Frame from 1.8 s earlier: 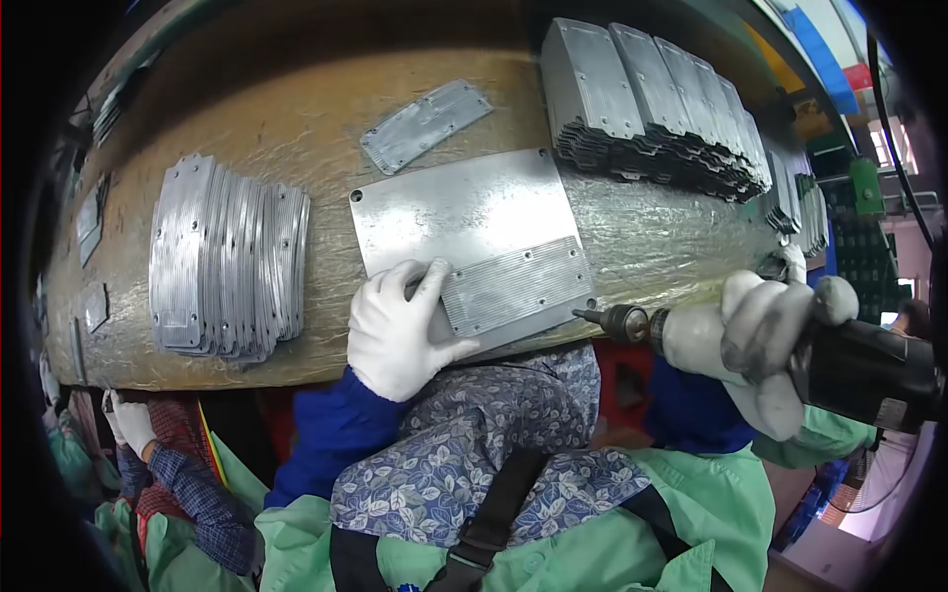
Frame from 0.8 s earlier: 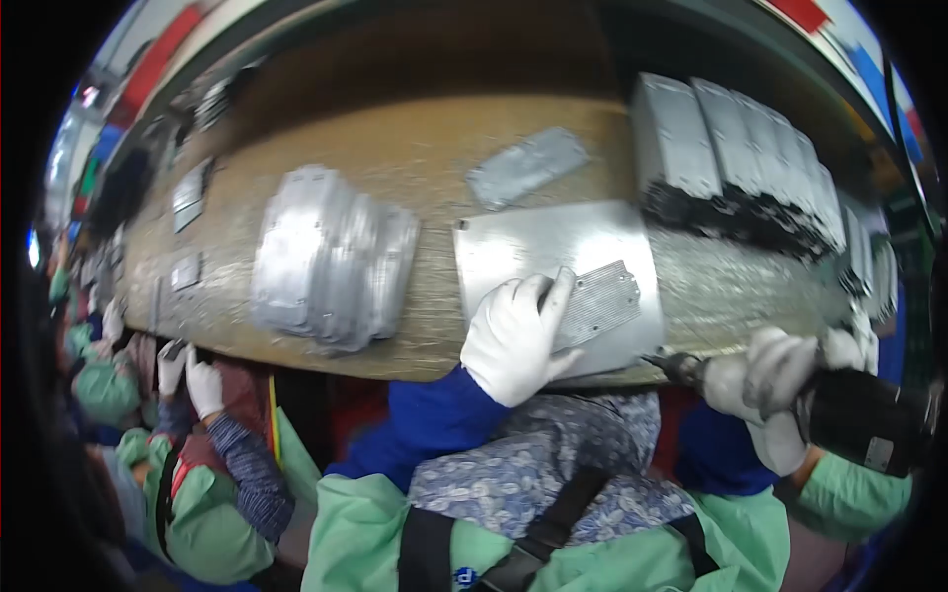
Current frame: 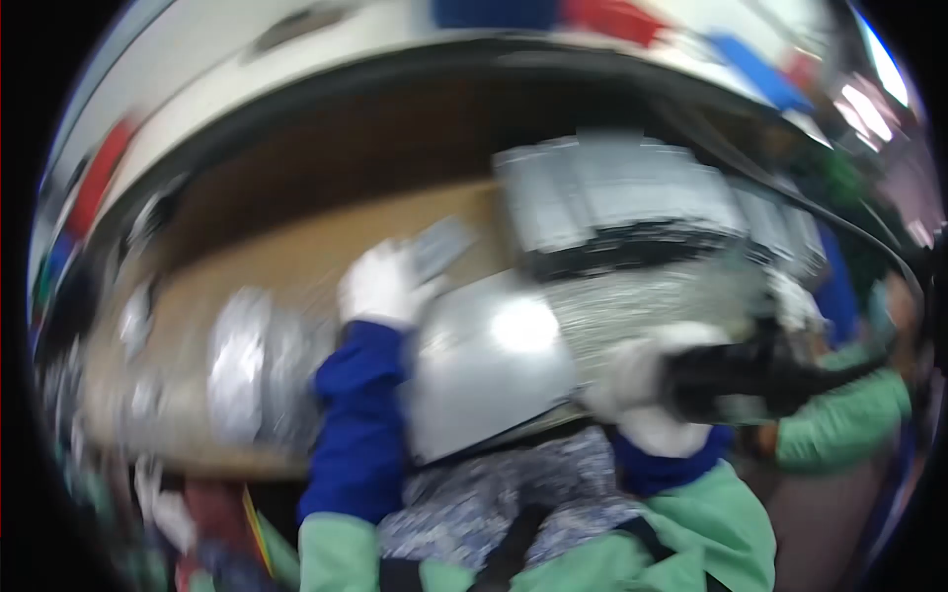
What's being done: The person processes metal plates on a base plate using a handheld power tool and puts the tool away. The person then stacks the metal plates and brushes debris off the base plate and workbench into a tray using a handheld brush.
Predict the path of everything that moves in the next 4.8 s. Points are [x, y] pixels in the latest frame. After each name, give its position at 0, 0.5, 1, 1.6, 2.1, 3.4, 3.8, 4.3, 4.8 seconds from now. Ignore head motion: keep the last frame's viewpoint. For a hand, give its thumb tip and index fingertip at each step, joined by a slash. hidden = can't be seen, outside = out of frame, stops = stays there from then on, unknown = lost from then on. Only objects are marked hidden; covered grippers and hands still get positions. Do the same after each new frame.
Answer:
black corded power drill: [696, 382] [666, 359] [701, 351] [669, 357] [731, 298] [694, 306] [683, 310] [709, 326] [661, 301]
ribbed metal plate: [430, 255] [397, 249] hidden hidden [523, 374] [524, 377] [525, 378] [513, 380] [514, 381]
left hand: [434, 282]/[403, 252] [410, 286]/[366, 255] [504, 410]/[487, 351] [508, 403]/[495, 365] [505, 408]/[497, 345] [506, 411]/[499, 349] [504, 413]/[498, 350] [481, 379]/[482, 361] [497, 418]/[485, 352]
right hand: [662, 398]/[650, 333] [635, 421]/[649, 328] [680, 416]/[683, 335] [643, 406]/[661, 336] [696, 320]/[729, 232] [687, 320]/[706, 224] [673, 329]/[695, 232] [739, 354]/[755, 249] [669, 319]/[677, 207]

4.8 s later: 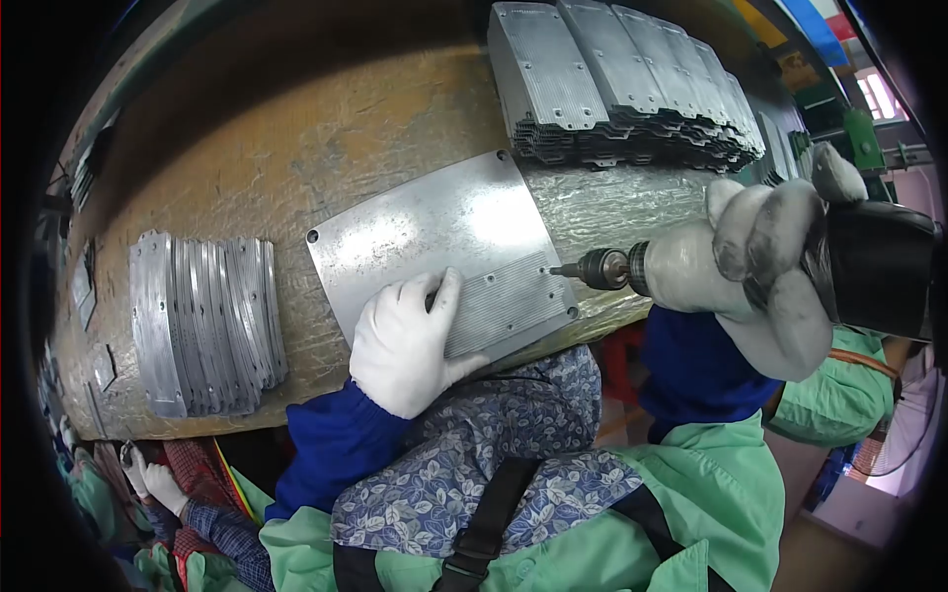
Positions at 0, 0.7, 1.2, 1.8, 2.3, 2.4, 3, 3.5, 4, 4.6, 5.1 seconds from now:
black corded power drill: [770, 266] [734, 266] [747, 307] [728, 308] [596, 281] [589, 291] [650, 426] [636, 456] [515, 440] [353, 406] [404, 538]
ribbed metal plate: [492, 303] [494, 306] [492, 305] [487, 306] [486, 309] [486, 310] [484, 306] [484, 307] [476, 314] stops
left hand: [470, 359]/[454, 272] [472, 358]/[457, 273] [473, 350]/[455, 273] [472, 354]/[457, 274] [476, 356]/[456, 276] [476, 354]/[456, 276] [476, 355]/[453, 276] [476, 357]/[451, 275] [444, 374]/[402, 303] [452, 373]/[409, 301] [441, 376]/[400, 297]
right hand: [773, 298]/[822, 124] [732, 315]/[792, 107] [736, 340]/[811, 196] [768, 375]/[856, 172] [593, 328]/[623, 8] [581, 336]/[619, 23] [673, 487]/[778, 360] [652, 504]/[745, 396] [588, 517]/[686, 450] [404, 434]/[227, 128] outside

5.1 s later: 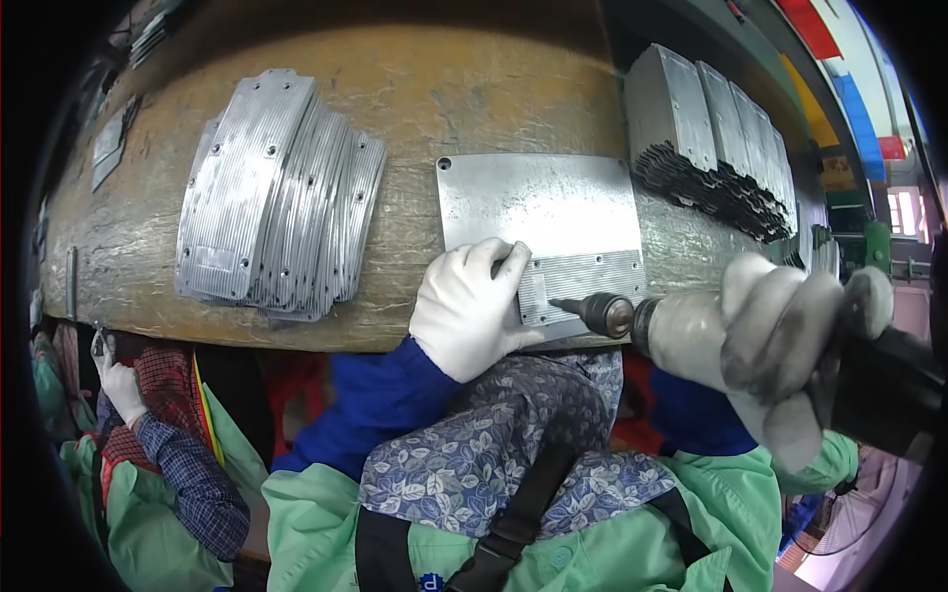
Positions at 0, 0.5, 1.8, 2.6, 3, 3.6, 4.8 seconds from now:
black corded power drill: [778, 355] [744, 405] [802, 395] [793, 394] [811, 390] [891, 248] hidden
ribbed metal plate: [578, 287] [579, 286] [583, 289] [146, 176] [192, 191] hidden hidden
left hand: [530, 338]/[526, 250] [536, 338]/[522, 255] [553, 316]/[549, 237] [167, 226]/[121, 202] [143, 238]/[133, 217] [488, 396]/[501, 377] unknown
right hand: [770, 434]/[883, 263] [672, 484]/[784, 376] [795, 426]/[847, 343] [774, 407]/[843, 336] [783, 404]/[849, 332] [892, 253]/[891, 170] [831, 88]/outside

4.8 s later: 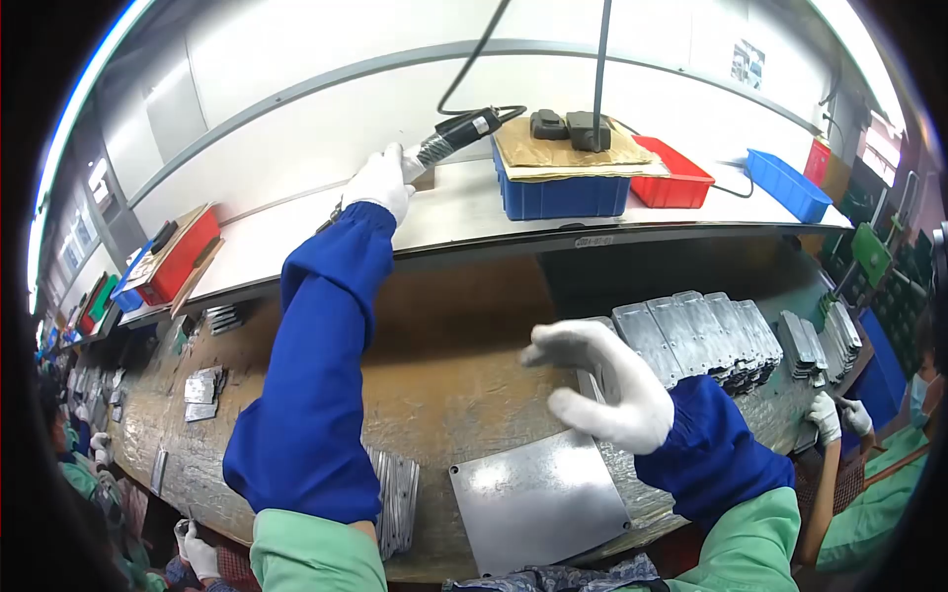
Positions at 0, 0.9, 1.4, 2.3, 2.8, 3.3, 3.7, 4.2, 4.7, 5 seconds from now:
black corded power drill: [432, 148] [434, 156] [415, 168] stops
large stack of metal plates: [388, 500] [388, 500] [388, 500] [357, 476] [357, 480] [359, 464] [346, 430] [354, 426] [359, 430] [360, 444]
left hand: [408, 190]/[395, 157] [415, 195]/[390, 140] [270, 500]/[215, 447] [278, 485]/[303, 480] [278, 488]/[305, 478] [286, 448]/[298, 439] [278, 405]/[288, 399] [243, 396]/[248, 399] [238, 394]/[225, 401] [245, 396]/[231, 400]
right hand: [556, 403]/[541, 336] [577, 464]/[560, 403] [517, 544]/[493, 508] [396, 498]/[401, 508] [379, 494]/[383, 519] [373, 471]/[367, 479] [348, 433]/[351, 448] [351, 445]/[352, 459] [357, 452]/[361, 462] [340, 473]/[345, 481]

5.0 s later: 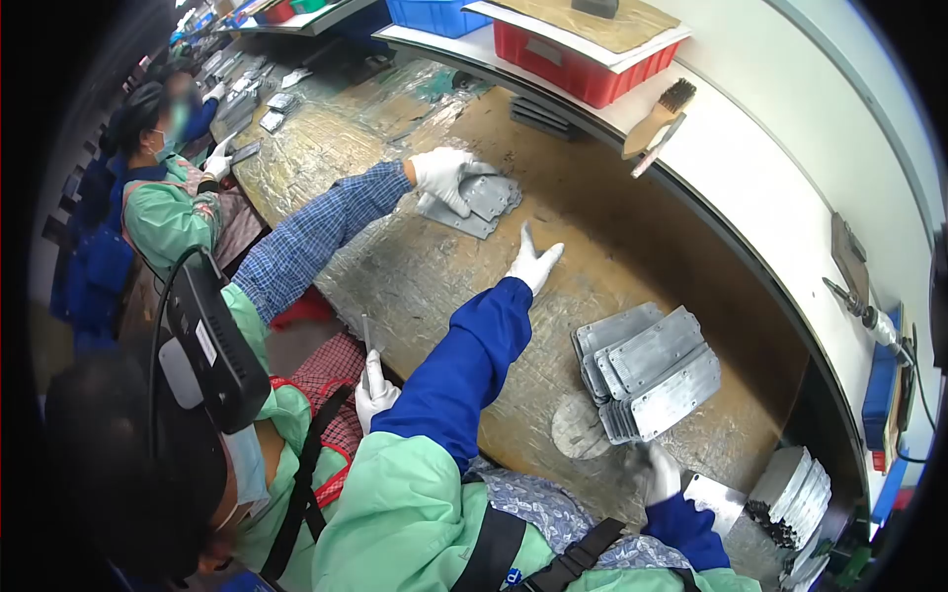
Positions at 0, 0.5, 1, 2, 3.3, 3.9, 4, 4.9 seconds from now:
small stack of metal plates: [544, 115] [544, 115] [544, 115] [531, 113] [462, 243] [475, 265] stops
left hand: [556, 249]/[516, 225] [565, 218]/[542, 197] [563, 211]/[547, 183] [563, 202]/[546, 175] [486, 271]/[441, 258] [564, 376]/[532, 350] [581, 399]/[550, 372] [644, 334]/[612, 308]
right hand: [656, 447]/[640, 443] [615, 310]/[614, 283] [592, 112]/[611, 115] [551, 96]/[563, 92] [470, 237]/[486, 217] [652, 244]/[667, 230] [687, 271]/[695, 258] [682, 415]/[649, 405]

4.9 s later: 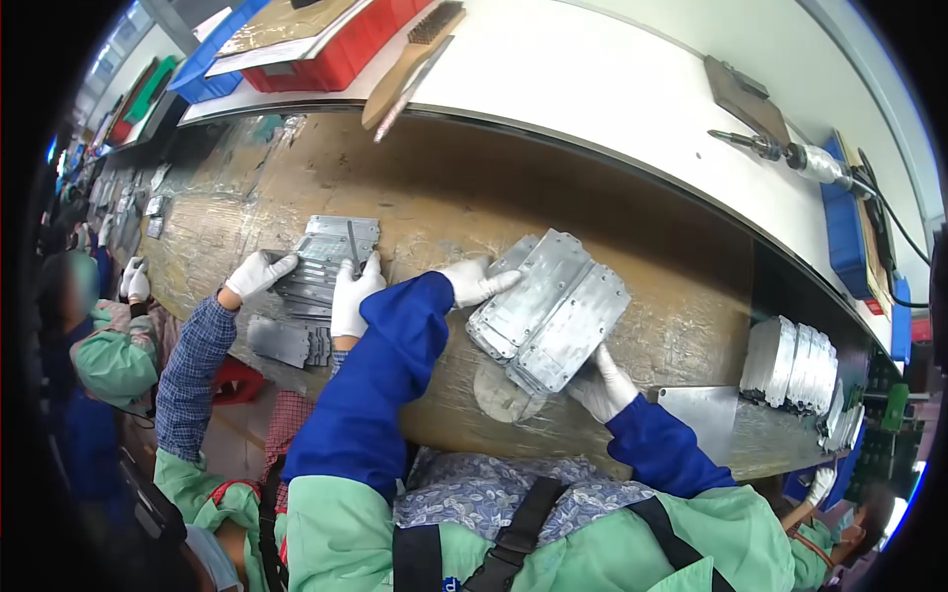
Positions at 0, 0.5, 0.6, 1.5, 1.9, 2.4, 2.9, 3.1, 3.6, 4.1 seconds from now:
large stack of metal plates: [548, 311] [522, 279] [517, 274] [512, 272] [512, 276] [478, 243] [378, 195] [377, 192] [367, 201] [370, 202]
left hand: [518, 277]/[487, 261] [512, 217]/[493, 213] [509, 207]/[492, 206] [550, 363]/[523, 336] [540, 330]/[520, 312] [473, 267]/[470, 262] [362, 210]/[356, 219] [361, 212]/[354, 218] [361, 227]/[356, 231] [477, 294]/[434, 275]
right hand: [602, 344]/[567, 343] [555, 324]/[525, 315] [551, 321]/[519, 314] [508, 219]/[497, 202] [515, 229]/[506, 218] [498, 189]/[493, 191] [396, 142]/[399, 147] [394, 138]/[399, 138] [393, 126]/[401, 112] [460, 152]/[473, 148]

